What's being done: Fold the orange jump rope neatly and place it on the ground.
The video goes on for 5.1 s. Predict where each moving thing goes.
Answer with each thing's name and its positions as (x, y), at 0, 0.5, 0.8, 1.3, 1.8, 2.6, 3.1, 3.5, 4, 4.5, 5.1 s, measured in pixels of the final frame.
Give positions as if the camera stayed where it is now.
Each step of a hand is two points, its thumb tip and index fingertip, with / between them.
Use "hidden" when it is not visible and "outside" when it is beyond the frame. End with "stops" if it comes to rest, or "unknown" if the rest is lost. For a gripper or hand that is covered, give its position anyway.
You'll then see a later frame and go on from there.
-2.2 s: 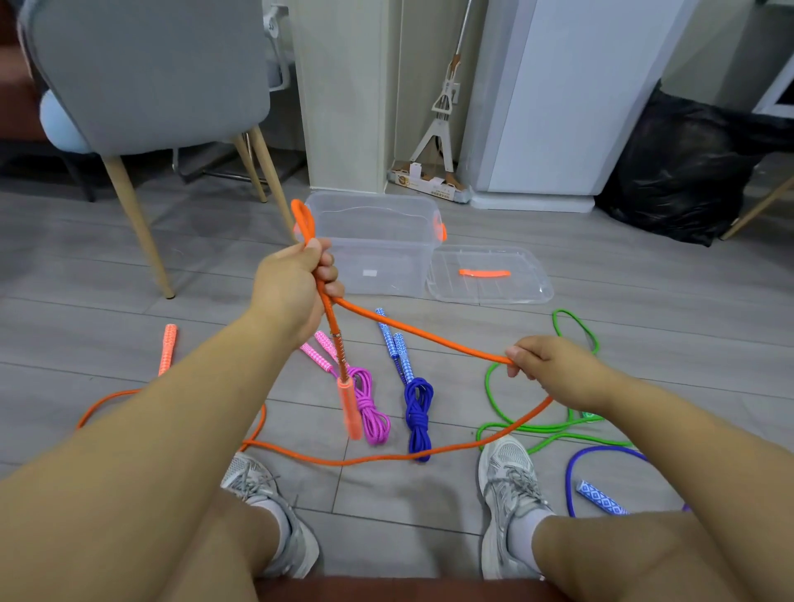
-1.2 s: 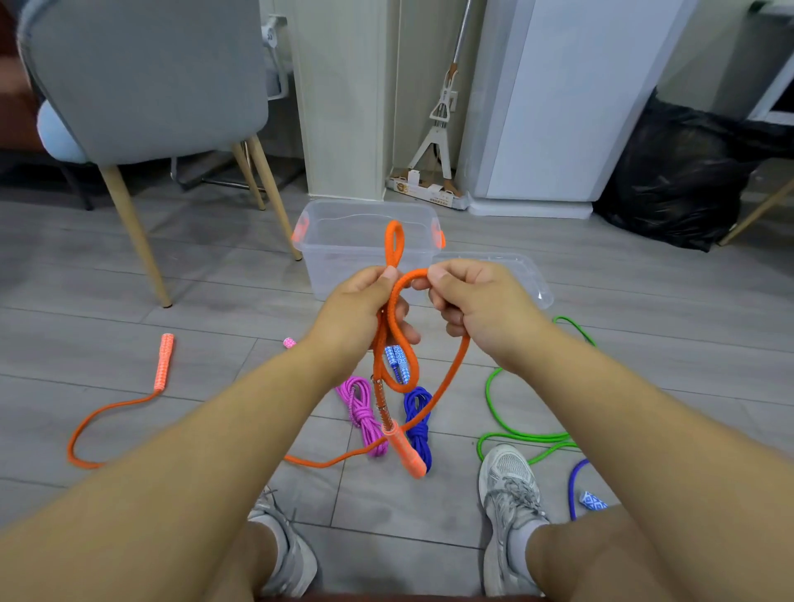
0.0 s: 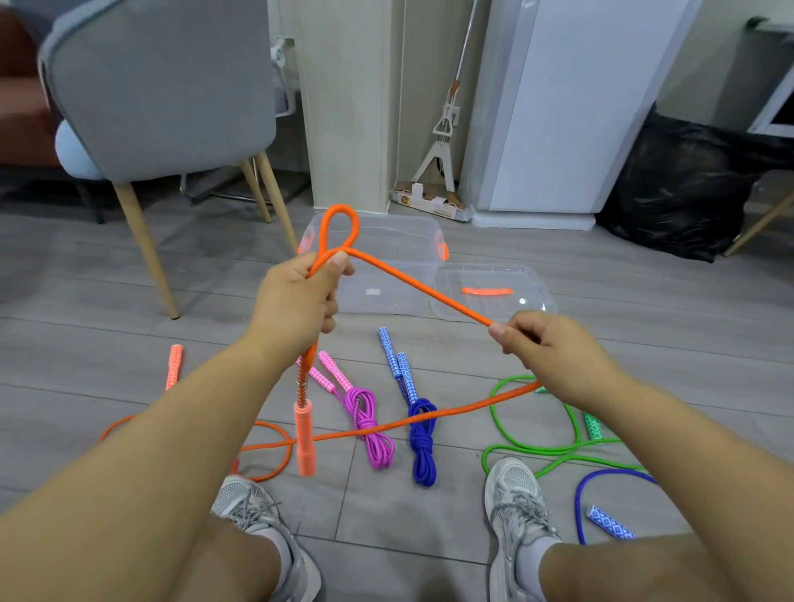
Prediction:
orange jump rope: (325, 263) (350, 319) (333, 330) (346, 338) (373, 337) (387, 325) (339, 332) (349, 352) (391, 356) (384, 355) (314, 335)
left hand: (340, 253)/(356, 273) (364, 269)/(383, 284) (347, 258)/(361, 270) (353, 246)/(368, 270) (380, 247)/(392, 274) (386, 261)/(403, 262) (320, 246)/(338, 271) (355, 266)/(340, 295) (396, 286)/(407, 317) (413, 305)/(413, 322) (349, 281)/(335, 284)
right hand: (492, 324)/(507, 353) (500, 291)/(494, 312) (506, 322)/(506, 338) (456, 322)/(446, 304) (461, 261)/(439, 263) (413, 309)/(413, 336) (489, 377)/(492, 398) (446, 359)/(455, 370) (405, 299)/(406, 319) (412, 311)/(419, 320) (504, 335)/(494, 350)

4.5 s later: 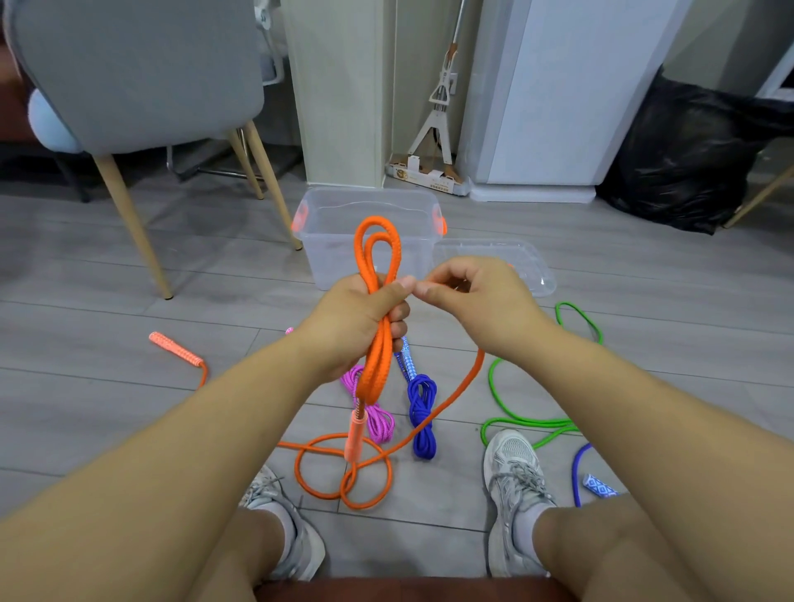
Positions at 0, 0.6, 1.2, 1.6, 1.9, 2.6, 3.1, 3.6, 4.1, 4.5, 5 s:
orange jump rope: (382, 329) (310, 310) (370, 311) (379, 315) (371, 313) (323, 320) (381, 339) (384, 330) (320, 310) (332, 310) (372, 306)
left hand: (413, 277)/(412, 294) (345, 253)/(330, 256) (383, 263)/(392, 260) (399, 254)/(401, 261) (374, 249)/(386, 260) (317, 243)/(314, 265) (391, 276)/(395, 297) (395, 269)/(407, 289) (331, 241)/(323, 257) (354, 254)/(338, 262) (386, 247)/(381, 278)
right hand: (411, 283)/(418, 292) (506, 307)/(496, 323) (412, 275)/(403, 272) (399, 299)/(387, 297) (402, 310)/(398, 320) (478, 359)/(483, 369) (398, 285)/(402, 320) (408, 266)/(407, 294) (470, 316)/(483, 341) (476, 294)/(455, 294) (409, 270)/(406, 276)

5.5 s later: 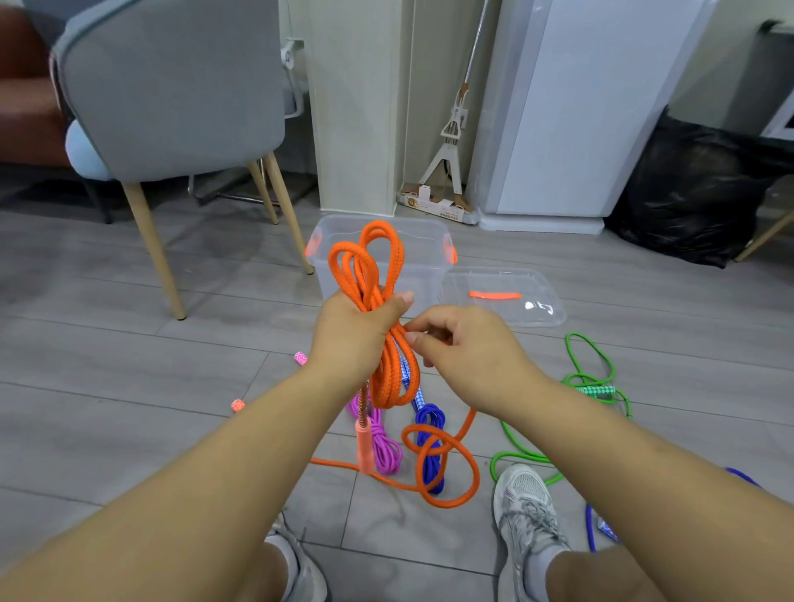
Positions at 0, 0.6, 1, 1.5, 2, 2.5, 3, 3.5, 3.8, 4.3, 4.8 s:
orange jump rope: (392, 343) (344, 334) (363, 347) (395, 357) (391, 358) (362, 381) (320, 363) (330, 367) (326, 358) (373, 355) (323, 350)
left hand: (407, 292)/(390, 312) (342, 278)/(340, 294) (382, 295)/(365, 311) (405, 296)/(397, 334) (418, 300)/(417, 334) (410, 347)/(388, 346) (351, 309)/(326, 325) (361, 319)/(331, 333) (350, 305)/(324, 323) (407, 307)/(380, 318) (349, 297)/(320, 311)
right hand: (406, 328)/(398, 335) (491, 389)/(499, 408) (449, 367)/(455, 372) (413, 300)/(425, 318) (410, 315)/(422, 329) (462, 362)/(465, 359) (473, 381)/(494, 396) (474, 341)/(485, 340) (478, 404)/(466, 354) (425, 361)/(436, 316) (479, 342)/(479, 357)

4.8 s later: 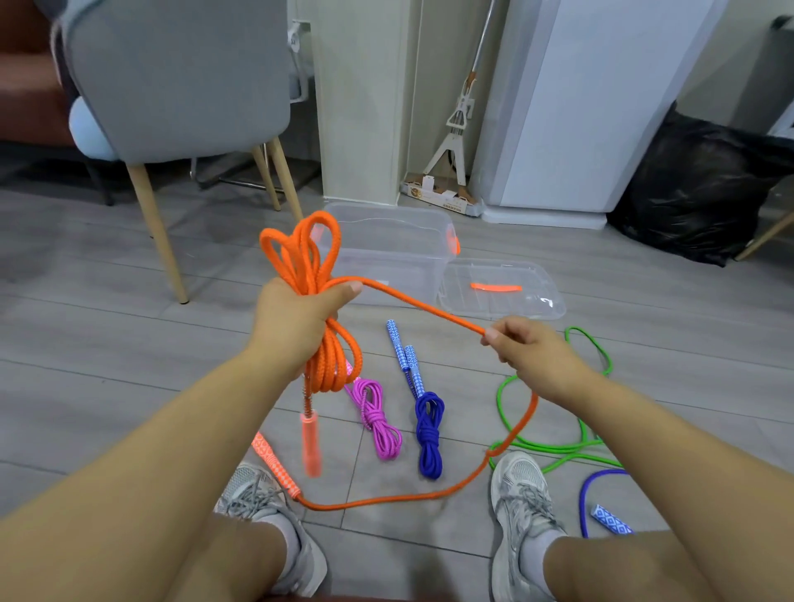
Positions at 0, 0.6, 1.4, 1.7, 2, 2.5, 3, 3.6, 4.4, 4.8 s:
orange jump rope: (331, 333) (363, 333) (374, 330) (379, 325) (375, 326) (320, 318) (329, 326) (376, 345) (361, 350) (317, 328)
left hand: (358, 282)/(330, 294) (366, 288)/(359, 295) (382, 281)/(374, 307) (393, 272)/(389, 294) (384, 278)/(382, 294) (320, 269)/(315, 283) (338, 272)/(340, 280) (389, 291)/(398, 310) (384, 318)/(373, 315) (335, 288)/(322, 293)
right hand: (483, 330)/(483, 344) (439, 266)/(428, 258) (407, 292)/(405, 283) (395, 298)/(393, 299) (399, 318)/(387, 311) (479, 377)/(478, 394) (462, 351)/(463, 361) (406, 289)/(399, 315) (432, 323)/(432, 339) (498, 331)/(489, 325)

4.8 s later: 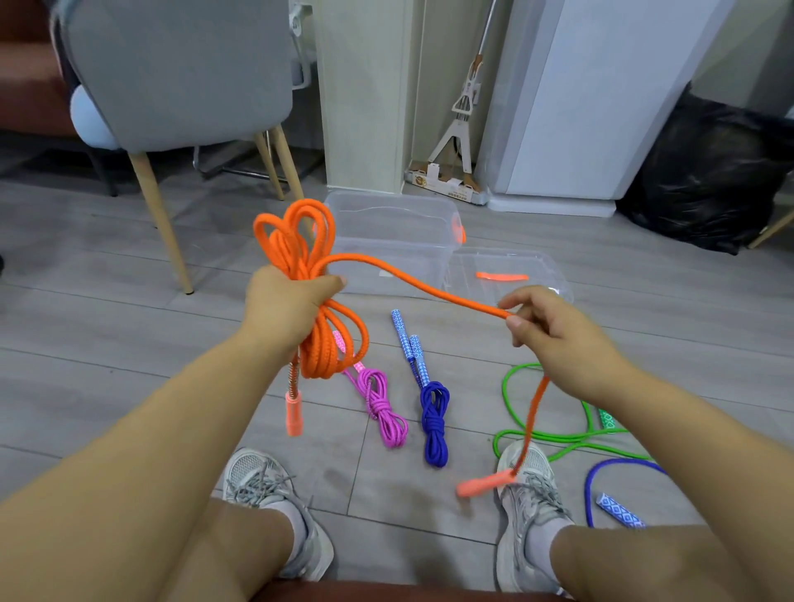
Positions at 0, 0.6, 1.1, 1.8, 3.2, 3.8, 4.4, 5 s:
orange jump rope: (321, 317) (371, 315) (367, 309) (385, 311) (361, 323) (346, 326) (390, 370) (353, 314)
left hand: (340, 276)/(327, 280) (383, 274)/(370, 289) (372, 273)/(361, 283) (402, 260)/(400, 272) (382, 281)/(382, 296) (375, 348)/(356, 335) (391, 395)/(400, 361) (386, 318)/(380, 298)
right hand: (505, 319)/(496, 313) (451, 279)/(438, 252) (478, 242)/(468, 219) (399, 289)/(398, 289) (428, 337)/(431, 354) (421, 327)/(411, 331) (396, 294)/(404, 282) (383, 337)/(391, 367)

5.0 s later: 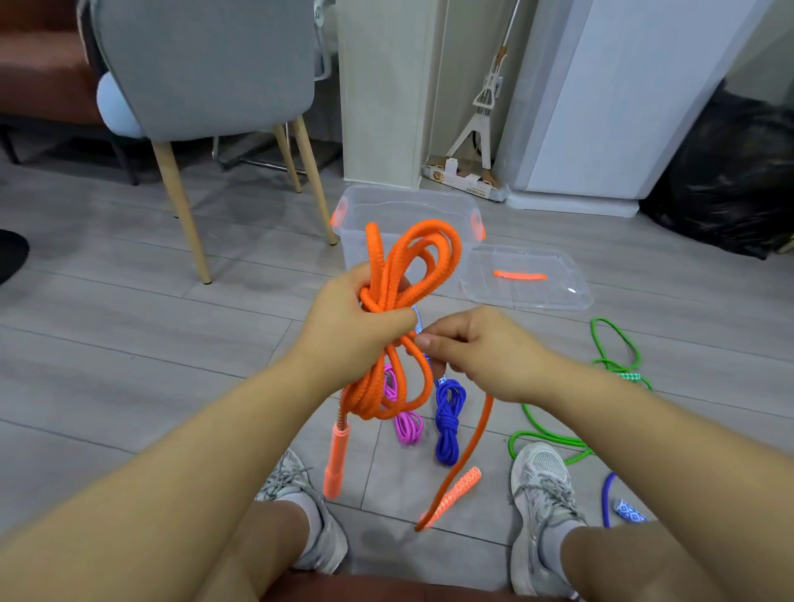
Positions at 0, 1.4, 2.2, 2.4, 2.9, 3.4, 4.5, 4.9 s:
orange jump rope: (385, 310) (414, 363) (382, 309) (383, 339) (413, 356) (388, 308) (407, 338) (381, 295)
left hand: (418, 316)/(413, 295) (407, 385)/(405, 365) (410, 292)/(387, 308) (427, 295)/(391, 328) (419, 377)/(416, 362) (426, 314)/(417, 295) (418, 358)/(425, 321) (408, 283)/(393, 290)
right hand: (413, 335)/(422, 366) (424, 305)/(442, 298) (414, 346)/(413, 367) (427, 346)/(424, 353) (414, 307)/(428, 299) (426, 341)/(424, 362) (438, 307)/(431, 311) (420, 341)/(423, 356)

